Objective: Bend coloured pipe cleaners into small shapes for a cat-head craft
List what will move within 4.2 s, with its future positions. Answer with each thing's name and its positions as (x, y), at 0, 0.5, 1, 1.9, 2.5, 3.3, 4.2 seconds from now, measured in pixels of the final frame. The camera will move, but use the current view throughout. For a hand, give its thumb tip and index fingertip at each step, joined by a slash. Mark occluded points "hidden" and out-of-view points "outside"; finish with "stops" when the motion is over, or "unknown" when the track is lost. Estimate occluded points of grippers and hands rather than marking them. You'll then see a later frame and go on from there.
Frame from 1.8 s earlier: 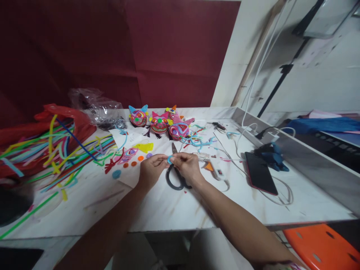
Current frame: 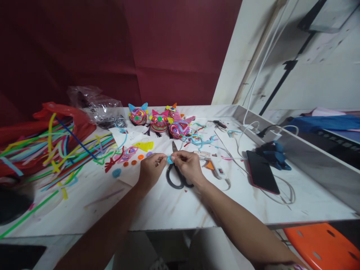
light blue pipe cleaner coil: (170, 160) (169, 160) (169, 160) (169, 163) (167, 156) (170, 158) (146, 162)
left hand: (165, 159)/(167, 159) (167, 160)/(170, 159) (168, 160)/(168, 161) (167, 161)/(167, 163) (168, 156)/(165, 157) (169, 160)/(168, 165) (144, 155)/(148, 159)
right hand: (171, 157)/(170, 158) (171, 157)/(170, 158) (171, 158)/(170, 160) (169, 160)/(172, 163) (170, 158)/(169, 157) (169, 162)/(174, 165) (177, 159)/(172, 156)

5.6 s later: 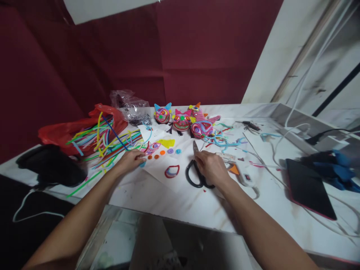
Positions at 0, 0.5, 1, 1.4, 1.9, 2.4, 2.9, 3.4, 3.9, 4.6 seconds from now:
light blue pipe cleaner coil: (143, 164) (141, 160) (174, 144) stops
long red pipe cleaner: (145, 149) (145, 149) (145, 149) (145, 149) (145, 149) (145, 149) (146, 148) (145, 149) (154, 151) (182, 158)
left hand: (145, 159)/(147, 157) (144, 161)/(144, 161) (173, 147)/(175, 145) (167, 137)/(169, 139) (151, 155)/(155, 157) (169, 171)/(168, 171) (149, 153)/(152, 155) (142, 152)/(142, 154) unknown
right hand: (198, 159)/(195, 160) (197, 160)/(196, 163) (197, 160)/(196, 163) (198, 159)/(197, 162) (197, 161)/(195, 163) (192, 165)/(191, 167) (192, 166)/(191, 170) (191, 168)/(190, 171) (189, 169)/(188, 172) (183, 158)/(183, 156)

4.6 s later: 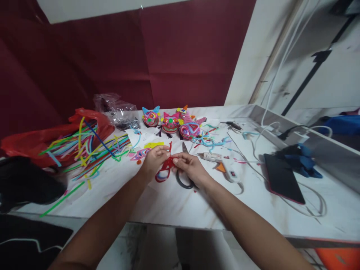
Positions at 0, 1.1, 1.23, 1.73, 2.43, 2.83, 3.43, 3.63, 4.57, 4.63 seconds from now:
long red pipe cleaner: (168, 161) (179, 159) (179, 158) (175, 158) (177, 159) (175, 161) (177, 150) (176, 150) (178, 156) (178, 156)
left hand: (171, 154)/(167, 149) (173, 155)/(173, 152) (175, 156)/(175, 155) (174, 161)/(174, 162) (169, 153)/(169, 155) (166, 152)/(164, 154) (162, 150)/(160, 153) (162, 148)/(159, 148) (177, 159)/(176, 159) (176, 159)/(175, 159)
right hand: (172, 161)/(172, 159) (179, 163)/(179, 152) (179, 162)/(181, 153) (178, 163)/(177, 160) (184, 165)/(180, 169) (185, 167)/(175, 167) (190, 150)/(193, 149) (189, 150)/(193, 149) (183, 150)/(185, 154) (181, 153)/(183, 155)

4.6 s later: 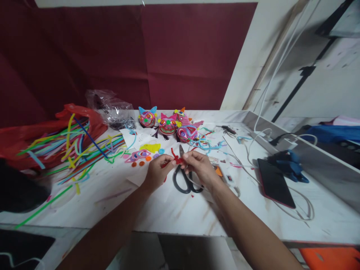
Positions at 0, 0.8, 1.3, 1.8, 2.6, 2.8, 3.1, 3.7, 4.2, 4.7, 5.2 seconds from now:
long red pipe cleaner: (178, 160) (178, 160) (178, 155) (180, 156) (185, 161) (182, 155) (192, 162) (179, 151) (177, 159) (179, 157) (197, 159)
left hand: (175, 162)/(174, 163) (176, 163)/(173, 165) (176, 162)/(176, 166) (173, 163)/(174, 166) (178, 168)/(181, 171) (177, 166)/(179, 169) (184, 174)/(187, 177) (175, 161)/(174, 165) (177, 163)/(172, 168) (173, 162)/(173, 166) (162, 153)/(163, 156)
right hand: (181, 157)/(182, 159) (186, 158)/(180, 157) (183, 155)/(183, 151) (178, 158)/(180, 162) (182, 160)/(186, 160) (186, 154)/(191, 156) (198, 145)/(204, 149) (183, 158)/(179, 155) (179, 163)/(176, 162) (179, 164)/(174, 165) (194, 153)/(195, 156)

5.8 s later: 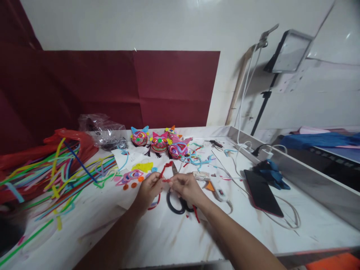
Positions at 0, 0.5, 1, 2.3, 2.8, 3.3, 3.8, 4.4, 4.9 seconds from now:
long red pipe cleaner: (166, 180) (164, 178) (163, 179) (159, 182) (169, 192) (166, 190) stops
thin pale stick: hidden hidden hidden (196, 207) (192, 205) (188, 203) (190, 206) stops
left hand: (168, 180)/(163, 183) (161, 176)/(156, 183) (155, 172)/(150, 181) (146, 165)/(141, 174) (168, 188)/(162, 192) (167, 185)/(163, 190) (166, 184)/(162, 189) (164, 184)/(161, 188) (167, 186)/(163, 189)
right hand: (168, 184)/(168, 187) (169, 185)/(169, 188) (174, 185)/(174, 192) (177, 186)/(179, 193) (174, 177)/(168, 177) (181, 179)/(176, 180) (179, 170)/(183, 171) (180, 175)/(178, 168) (186, 165)/(188, 166)

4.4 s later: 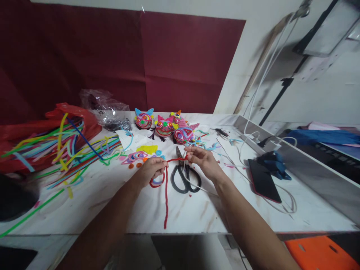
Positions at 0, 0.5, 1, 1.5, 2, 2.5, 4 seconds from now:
long red pipe cleaner: (167, 168) (169, 169) (168, 168) (166, 165) (170, 166) (168, 166) (170, 183)
left hand: (170, 165)/(166, 168) (173, 167)/(168, 170) (171, 166)/(168, 169) (168, 159)/(164, 163) (172, 164)/(167, 168) (171, 164)/(167, 168) (175, 177)/(173, 181)
right hand: (187, 157)/(185, 150) (194, 148)/(195, 149) (194, 152)/(195, 150) (191, 156)/(187, 158) (182, 172)/(183, 174) (182, 165)/(183, 164) (194, 181)/(191, 184)

